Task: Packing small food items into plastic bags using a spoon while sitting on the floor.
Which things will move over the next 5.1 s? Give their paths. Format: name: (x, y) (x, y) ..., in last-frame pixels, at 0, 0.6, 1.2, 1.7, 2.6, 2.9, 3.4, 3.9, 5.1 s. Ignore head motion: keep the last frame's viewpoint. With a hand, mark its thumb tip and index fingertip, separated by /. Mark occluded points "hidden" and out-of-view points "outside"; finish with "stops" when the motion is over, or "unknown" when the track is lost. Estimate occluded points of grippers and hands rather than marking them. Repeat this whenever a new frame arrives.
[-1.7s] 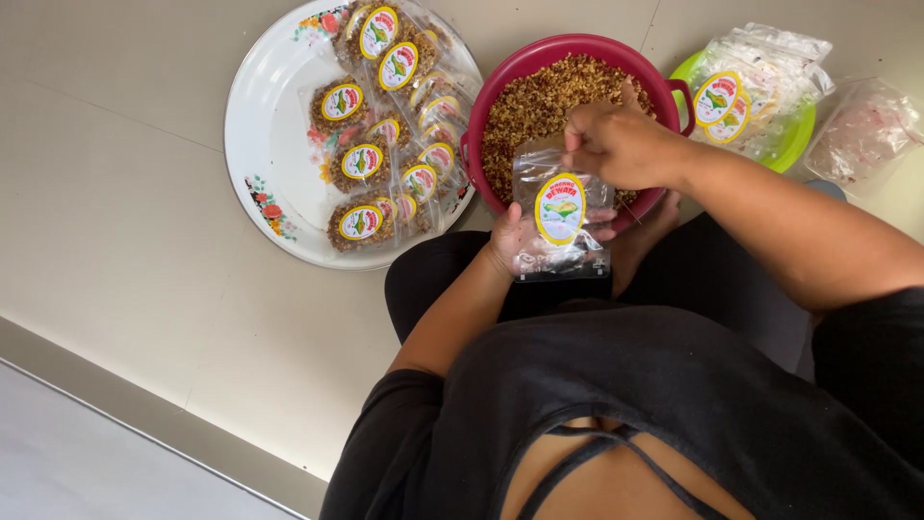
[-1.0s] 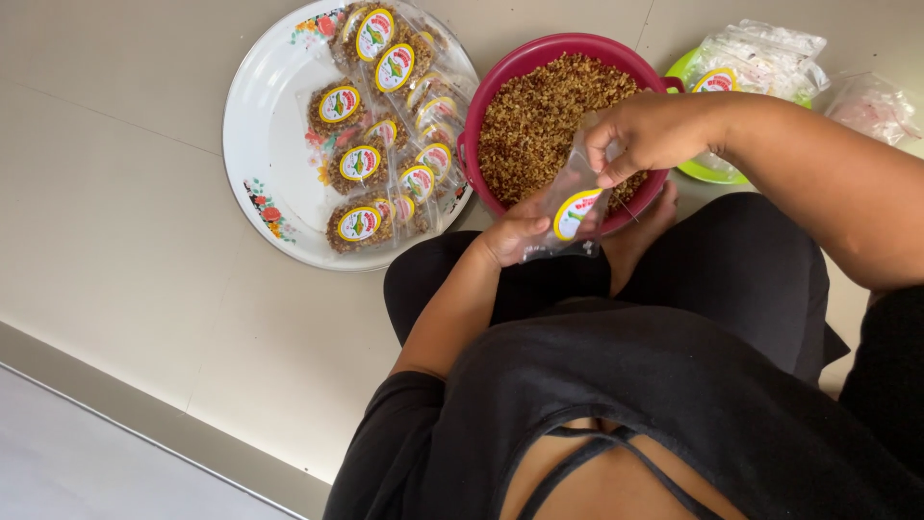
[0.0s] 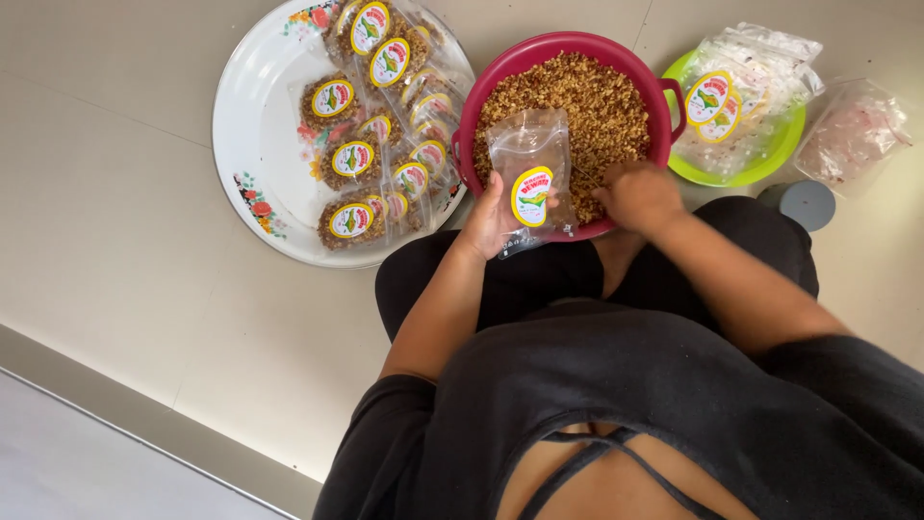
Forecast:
clear zip bag with yellow oval label: (531, 182) (490, 171) (482, 168) (489, 171) (520, 183) (530, 187) (543, 191) stops
metal spoon: hidden hidden hidden (592, 189) (614, 132) (595, 152) (611, 109) (595, 123) (598, 125)
left hand: (489, 170)/(544, 180) (441, 164)/(503, 157) (430, 164)/(491, 151) (438, 163)/(498, 159) (475, 167)/(531, 176) (491, 169)/(537, 175) (506, 171)/(549, 171) stops
right hand: (597, 189)/(609, 182) (659, 142)/(661, 130) (577, 228)/(571, 220) (628, 203)/(622, 198) (630, 148)/(634, 146) (607, 156)/(603, 150) (640, 125)/(636, 112) (627, 133)/(624, 120) (649, 119)/(618, 118)

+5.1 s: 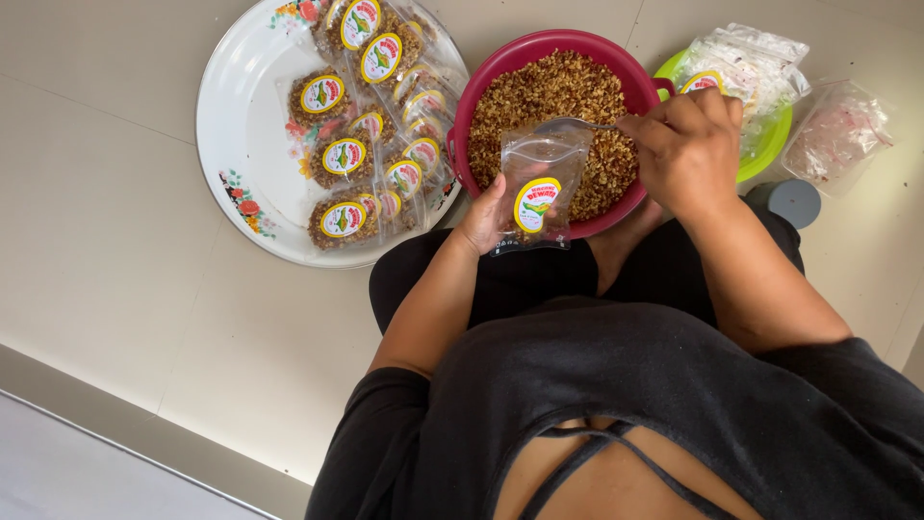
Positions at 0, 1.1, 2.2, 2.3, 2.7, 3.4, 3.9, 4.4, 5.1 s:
metal spoon: (596, 126) (611, 155) (592, 116) (591, 118) (588, 121) (587, 122) (616, 103) (641, 156) (595, 143)
left hand: (502, 175)/(547, 168) (484, 166)/(528, 156) (491, 181)/(542, 170) (492, 181)/(540, 170) (492, 180)/(538, 170) (493, 178)/(541, 168) (488, 175)/(541, 166) (485, 170)/(538, 165) (491, 177)/(538, 168)
right hand: (648, 120)/(617, 119) (627, 160)/(619, 155) (628, 129)/(621, 116) (628, 129)/(621, 117) (627, 130)/(619, 119) (630, 129)/(622, 117) (658, 109)/(650, 101) (662, 159)/(663, 156) (621, 148)/(613, 140)

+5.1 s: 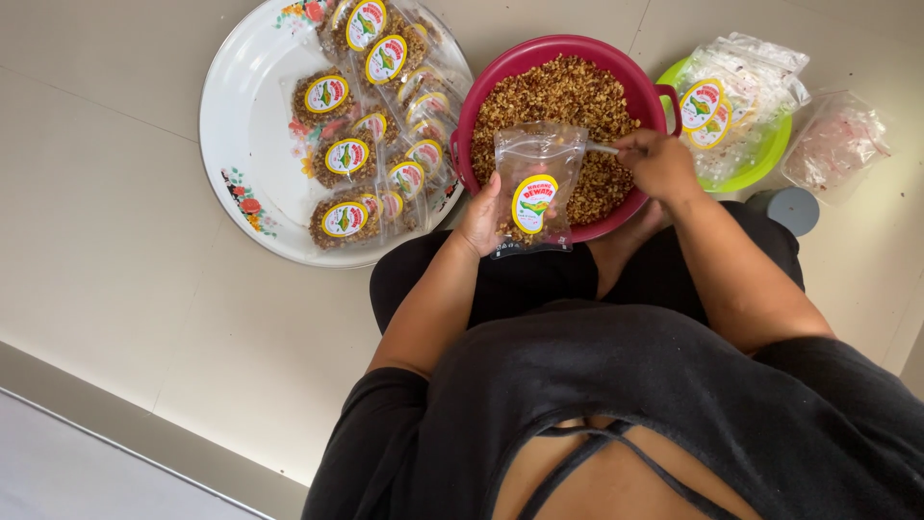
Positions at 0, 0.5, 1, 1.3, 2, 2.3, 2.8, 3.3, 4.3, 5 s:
metal spoon: (598, 147) (602, 111) (590, 121) (590, 121) (589, 120) (584, 125) (595, 125) (656, 151) (591, 164) (604, 114)
right hand: (623, 153)/(615, 145) (638, 119)/(629, 111) (624, 128)/(619, 119) (627, 129)/(622, 119) (627, 128)/(623, 120) (632, 125)/(615, 120) (658, 115)/(617, 117) (695, 156)/(684, 141) (615, 167)/(603, 161) (643, 119)/(641, 114)

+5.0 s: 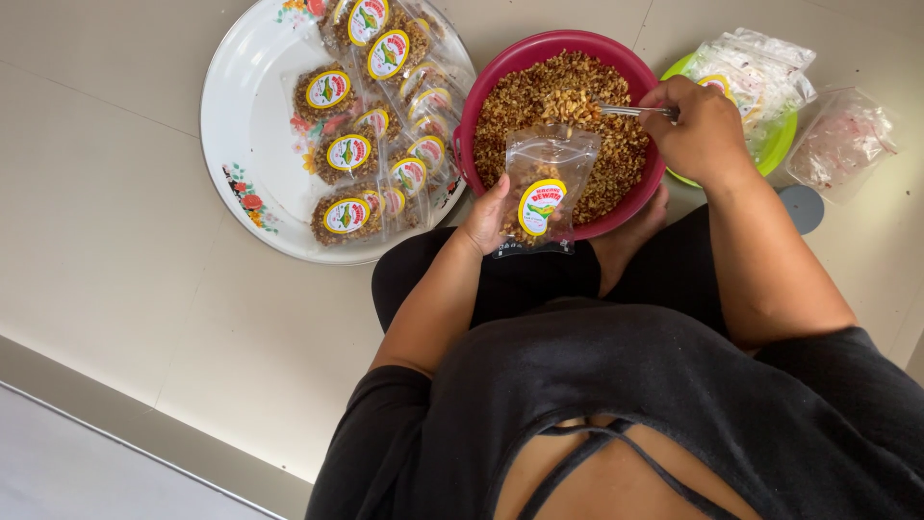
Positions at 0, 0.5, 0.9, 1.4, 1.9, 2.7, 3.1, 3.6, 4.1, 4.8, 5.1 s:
metal spoon: (608, 110) (598, 116) (599, 115) (600, 117) (597, 126) (618, 141) (588, 170) (602, 130) (602, 104) (590, 118) (590, 118)
left hand: (505, 176)/(553, 181) (503, 174)/(551, 180) (502, 172)/(553, 182) (503, 172)/(551, 180) (503, 174)/(554, 182) (502, 185)/(550, 176) (486, 174)/(536, 165) (496, 177)/(540, 169) (498, 175)/(551, 177) stops
right hand: (648, 115)/(646, 110) (638, 121)/(635, 114) (641, 121)/(637, 114) (642, 121)/(638, 112) (640, 126)/(632, 119) (641, 146)/(642, 143) (607, 171)/(600, 168) (627, 139)/(620, 130) (640, 112)/(634, 107) (631, 121)/(625, 110) (632, 121)/(625, 111)

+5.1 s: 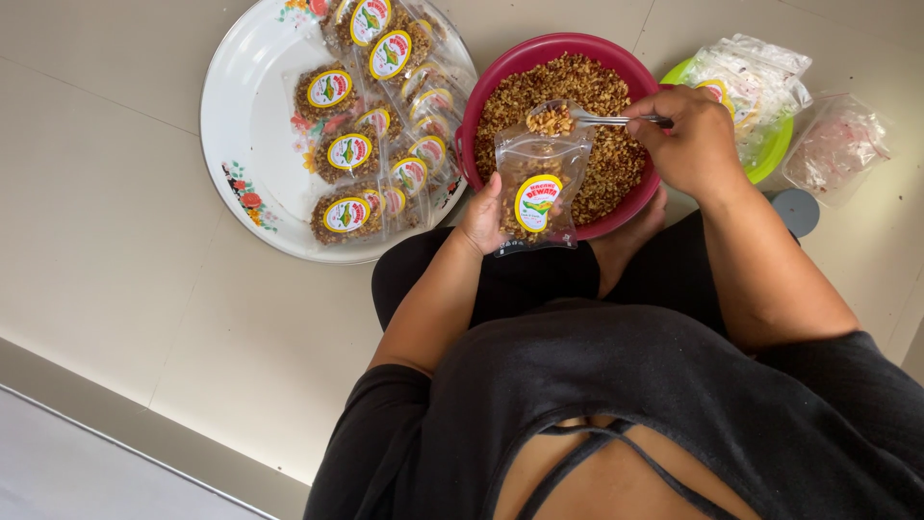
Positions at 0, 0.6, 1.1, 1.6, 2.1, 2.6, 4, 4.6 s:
metal spoon: (592, 120) (593, 126) (612, 120) (595, 168) (603, 103) (592, 121) (613, 170) (613, 170)
left hand: (496, 176)/(553, 177) (497, 184)/(553, 177) (539, 221)/(554, 191) (500, 177)/(559, 183) (510, 177)/(561, 187) (509, 179)/(560, 186) (527, 195)/(525, 176) (540, 195)/(541, 162)
right hand: (633, 123)/(627, 114) (630, 126)/(621, 118) (644, 126)/(638, 118) (606, 169)/(602, 163) (638, 114)/(632, 108) (628, 127)/(625, 116) (575, 188)/(578, 195) (582, 200)/(581, 202)

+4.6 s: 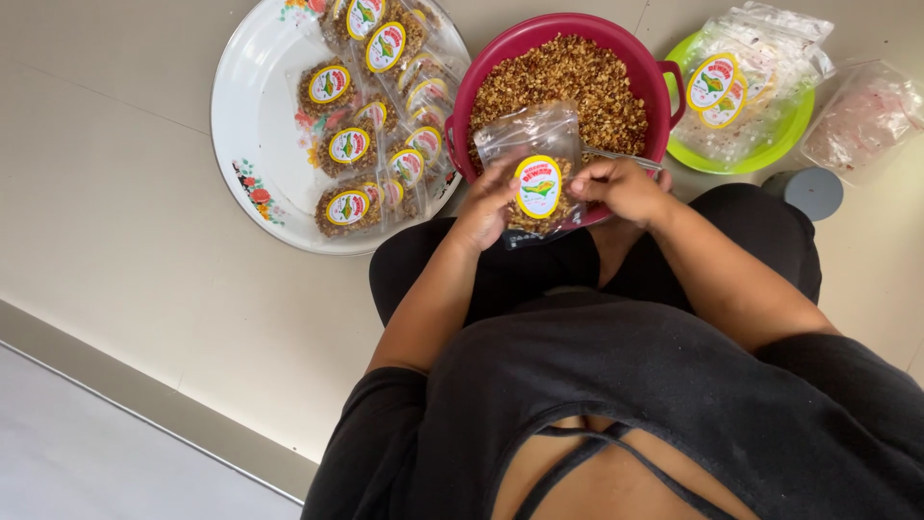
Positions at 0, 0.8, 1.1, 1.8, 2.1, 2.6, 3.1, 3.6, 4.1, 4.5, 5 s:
clear zip bag with yellow oval label: (533, 173) (555, 199) (553, 199) (548, 204) (556, 199) (552, 201) (555, 202) (534, 184) (537, 145) (545, 148) (544, 155)
left hand: (520, 181)/(522, 148) (542, 177)/(543, 162) (542, 177)/(542, 165) (543, 174)/(539, 169) (533, 169)/(535, 163) (526, 169)/(527, 163) (531, 172)/(537, 165) (490, 154)/(513, 145) (545, 197)/(535, 168) (555, 203)/(545, 187) (552, 203)/(548, 185)
right hand: (569, 186)/(569, 188) (556, 162)/(559, 161) (551, 163)/(555, 160) (542, 172)/(549, 165) (570, 157)/(576, 156) (548, 166)/(559, 163) (553, 162)/(554, 163) (574, 181)/(557, 178) (555, 204)/(559, 180) (556, 206)/(556, 195) (547, 204)/(550, 191)

